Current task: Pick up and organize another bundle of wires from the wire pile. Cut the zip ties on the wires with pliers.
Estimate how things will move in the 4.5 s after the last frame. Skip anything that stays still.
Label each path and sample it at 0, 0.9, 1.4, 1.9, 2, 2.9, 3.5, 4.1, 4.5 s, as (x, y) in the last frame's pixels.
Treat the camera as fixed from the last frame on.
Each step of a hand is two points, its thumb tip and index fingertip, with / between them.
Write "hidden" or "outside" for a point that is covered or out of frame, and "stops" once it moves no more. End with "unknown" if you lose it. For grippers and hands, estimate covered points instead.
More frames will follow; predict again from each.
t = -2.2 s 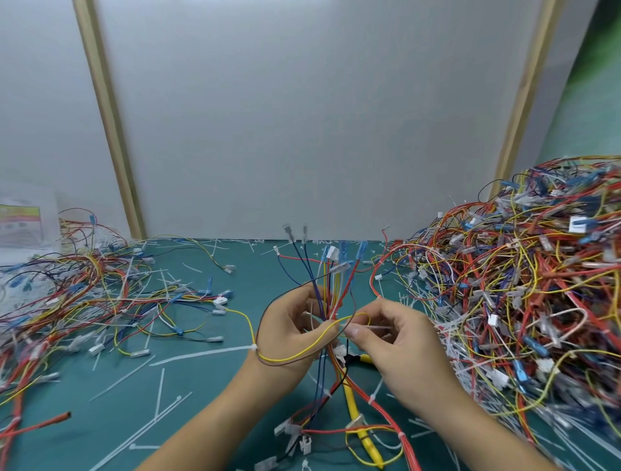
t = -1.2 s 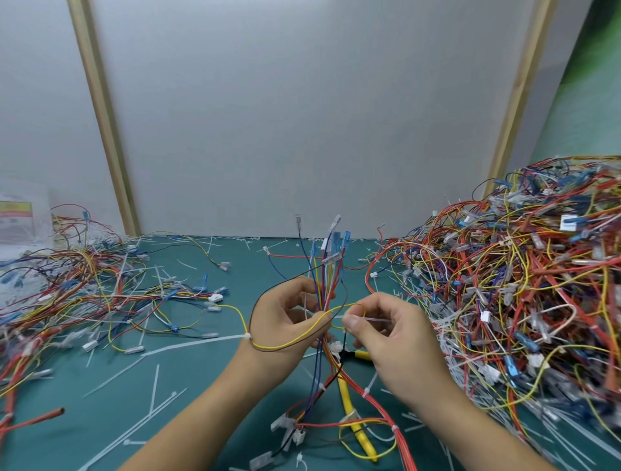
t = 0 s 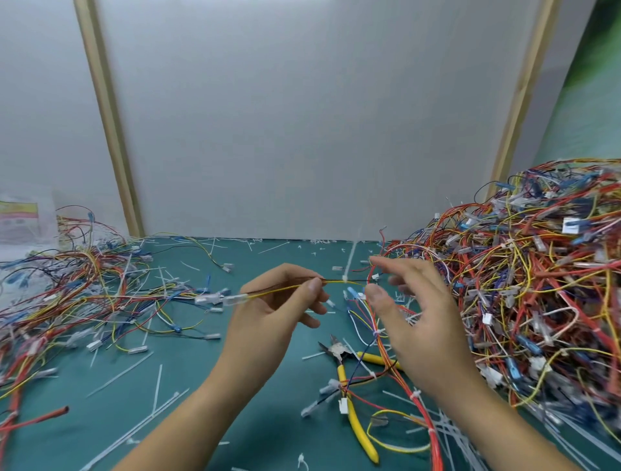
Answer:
zip-tied multicolored wire bundle: (380, 345) (385, 357) (389, 380) (350, 276) (333, 269) (302, 350) (290, 293) (312, 305) (296, 286)
yellow-handled cutting pliers: (353, 381) (353, 381) (353, 381) (353, 381) (353, 381) (356, 379) (376, 304) (366, 327) (345, 351)
left hand: (316, 284)/(324, 287) (312, 289)/(313, 294) (311, 303)/(321, 311) (265, 253)/(275, 261) (271, 253)/(288, 269) (301, 339)/(309, 330) (295, 302)/(294, 291) (320, 310)/(316, 298) (297, 286)/(291, 284)
right hand: (370, 284)/(370, 261) (382, 275)/(381, 281) (374, 353)/(395, 367) (338, 197)/(337, 202) (341, 172)/(337, 169) (352, 408)/(393, 393) (389, 293)/(357, 314) (366, 308)/(338, 337) (354, 332)/(335, 374)

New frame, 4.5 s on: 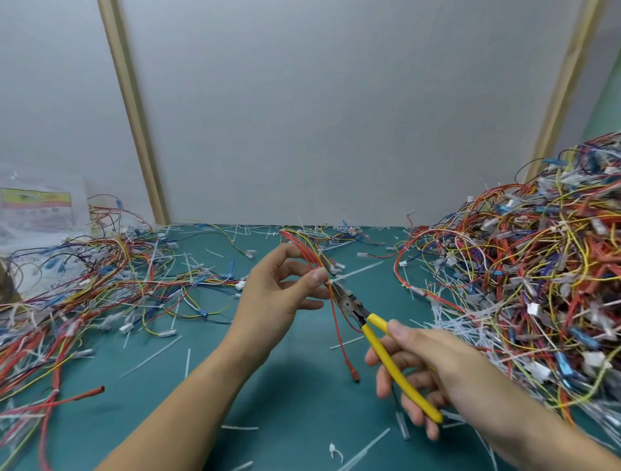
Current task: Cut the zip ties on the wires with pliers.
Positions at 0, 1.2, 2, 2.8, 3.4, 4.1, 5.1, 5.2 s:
zip-tied multicolored wire bundle: (322, 272) (333, 283) (377, 317) (377, 320) (338, 294) (339, 296) stops
yellow-handled cutting pliers: (380, 340) (411, 306) (410, 292) (440, 278) (396, 324) (393, 327) stops
left hand: (323, 272)/(316, 270) (342, 292)/(332, 284) (360, 286)/(373, 304) (389, 321)/(384, 317) (341, 285)/(335, 250) (339, 285)/(335, 250) (340, 290)/(339, 256) (340, 290)/(339, 256)
right hand: (387, 320)/(365, 363) (408, 309)/(385, 324) (373, 344)/(379, 309) (405, 311)/(408, 295) (398, 311)/(380, 340) (392, 315)/(379, 350) stops

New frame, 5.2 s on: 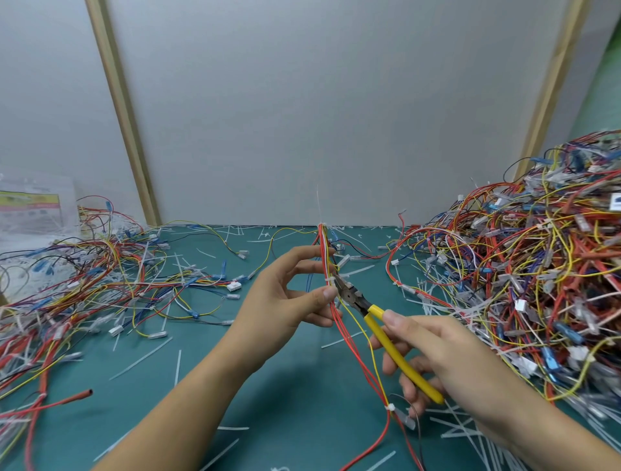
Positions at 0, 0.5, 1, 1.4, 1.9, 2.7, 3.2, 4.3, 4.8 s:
zip-tied multicolored wire bundle: (333, 299) (331, 299) (400, 338) (360, 337) (363, 334) (334, 300) (337, 304) (374, 336) (387, 345)
yellow-handled cutting pliers: (382, 328) (398, 306) (423, 280) (380, 308) (425, 282) (385, 320) (385, 322) (430, 271) (411, 276)
left hand: (332, 290)/(331, 256) (330, 290)/(329, 259) (397, 357)/(378, 359) (369, 313)/(367, 311) (372, 324)/(371, 313) (333, 278)/(325, 238) (335, 283)/(328, 242) (381, 341)/(379, 323) (400, 365)/(395, 337)
right hand: (383, 312)/(367, 349) (399, 304)/(383, 334) (390, 316)/(392, 297) (365, 337)/(361, 325) (392, 314)/(398, 298) (390, 313)/(372, 342) (386, 316)/(370, 345) (401, 297)/(402, 285) (394, 300)/(400, 294)

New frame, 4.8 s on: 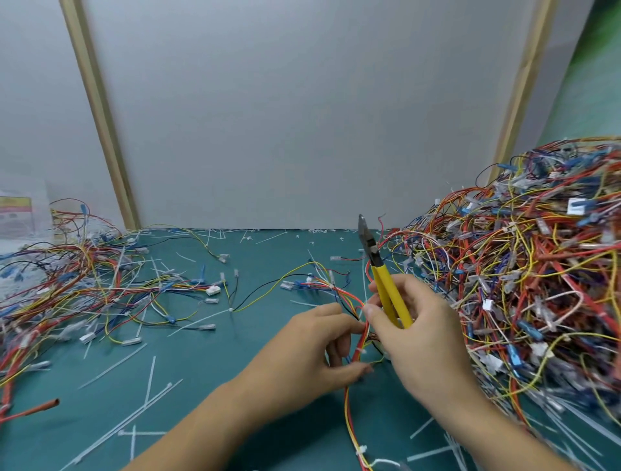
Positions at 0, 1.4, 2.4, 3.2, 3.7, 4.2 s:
zip-tied multicolored wire bundle: (359, 345) (362, 341) (316, 307) stops
yellow-handled cutting pliers: (382, 278) (411, 279) (347, 309) (349, 310) (351, 312) (370, 309)
left hand: (370, 365)/(367, 337) (365, 330)/(358, 320) (314, 282)/(308, 251) (314, 285)/(311, 251) (317, 286)/(313, 254) (313, 289)/(311, 262)
right hand: (366, 301)/(371, 295) (365, 307)/(378, 286) (356, 314)/(355, 331) (362, 314)/(360, 333) (359, 314)/(359, 339) (370, 297)/(369, 338)

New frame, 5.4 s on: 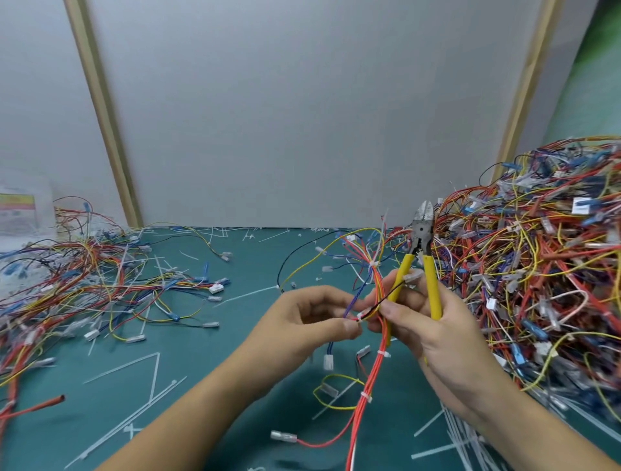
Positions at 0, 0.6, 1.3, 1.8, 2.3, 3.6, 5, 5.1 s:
zip-tied multicolored wire bundle: (384, 328) (384, 322) (329, 317) (328, 316) (329, 320) (339, 370) (339, 364) (340, 364)
yellow-handled cutting pliers: (417, 270) (426, 269) (375, 310) (381, 312) (381, 313) (396, 286) (364, 306) (359, 306)
left hand: (357, 328)/(362, 311) (363, 307)/(368, 322) (315, 274)/(316, 269) (314, 275)/(317, 267) (317, 280)/(321, 272) (362, 336)/(354, 280) (331, 333)/(330, 314) (332, 333)/(334, 316)
right hand: (381, 305)/(381, 288) (380, 298)/(388, 281) (376, 306)/(376, 335) (378, 300)/(374, 333) (378, 302)/(375, 338) (386, 290)/(374, 298) (358, 332)/(350, 325) (356, 332)/(350, 327)

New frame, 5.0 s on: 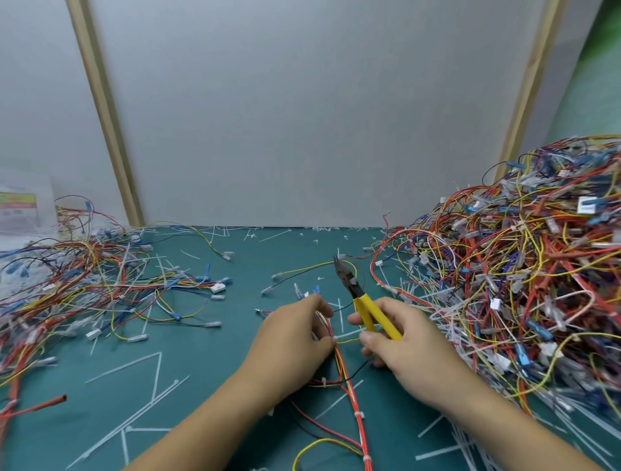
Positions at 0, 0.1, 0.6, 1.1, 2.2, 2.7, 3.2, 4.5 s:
zip-tied multicolored wire bundle: (342, 364) (343, 363) (355, 355) (362, 356) (332, 318) (335, 320) (333, 313) (317, 368)
yellow-handled cutting pliers: (367, 306) (362, 306) (366, 297) (381, 291) (367, 307) (367, 307) (438, 279) (388, 284)
left hand: (334, 333)/(333, 314) (334, 333)/(336, 316) (354, 318)/(335, 287) (355, 321)/(346, 264) (321, 273)/(290, 217) (325, 276)/(296, 219) (316, 271)/(292, 219) (347, 282)/(352, 313)
right hand: (361, 332)/(353, 325) (358, 331)/(352, 327) (354, 322)/(352, 314) (364, 314)/(365, 308) (374, 307)/(372, 325) (373, 301)/(372, 336) (410, 271)/(404, 283) (373, 305)/(357, 297)

